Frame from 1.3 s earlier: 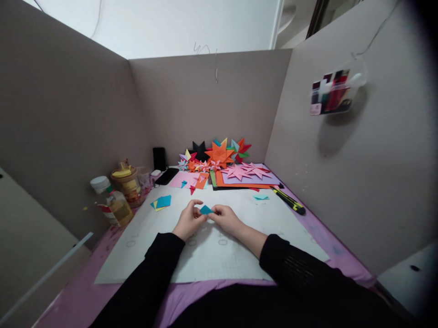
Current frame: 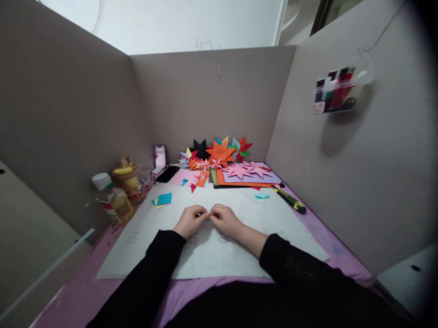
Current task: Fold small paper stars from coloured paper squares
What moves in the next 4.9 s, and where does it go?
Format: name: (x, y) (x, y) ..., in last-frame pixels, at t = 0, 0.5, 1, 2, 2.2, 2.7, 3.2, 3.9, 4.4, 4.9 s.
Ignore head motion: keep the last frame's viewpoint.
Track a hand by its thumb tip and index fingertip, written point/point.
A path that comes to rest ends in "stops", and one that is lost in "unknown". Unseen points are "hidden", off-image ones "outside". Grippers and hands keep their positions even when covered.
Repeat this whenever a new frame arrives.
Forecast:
small blue folded paper square: hidden (203, 208) (210, 206) (214, 205) (213, 205) (212, 202) (218, 198) (215, 202) (214, 207) (215, 195)
left hand: (208, 213)/(208, 217) (199, 203)/(199, 208) (199, 203)/(200, 210) (170, 161)/(171, 160) (172, 163)/(171, 161) (188, 160)/(188, 159) (219, 207)/(221, 192) (216, 202)/(214, 202) (217, 205)/(216, 200) (212, 197)/(210, 191)
right hand: (211, 216)/(212, 220) (213, 210)/(212, 207) (217, 205)/(219, 209) (221, 203)/(221, 204) (221, 203)/(221, 204) (219, 200)/(220, 201) (224, 199)/(226, 203) (221, 203)/(220, 207) (221, 203)/(223, 206) (223, 198)/(223, 197)

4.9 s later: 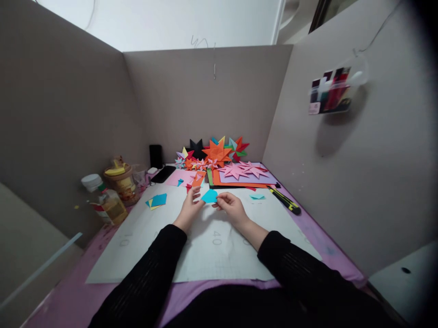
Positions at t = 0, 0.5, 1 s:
right hand: (218, 199)/(217, 198) (214, 211)/(205, 200) (218, 204)/(213, 202)

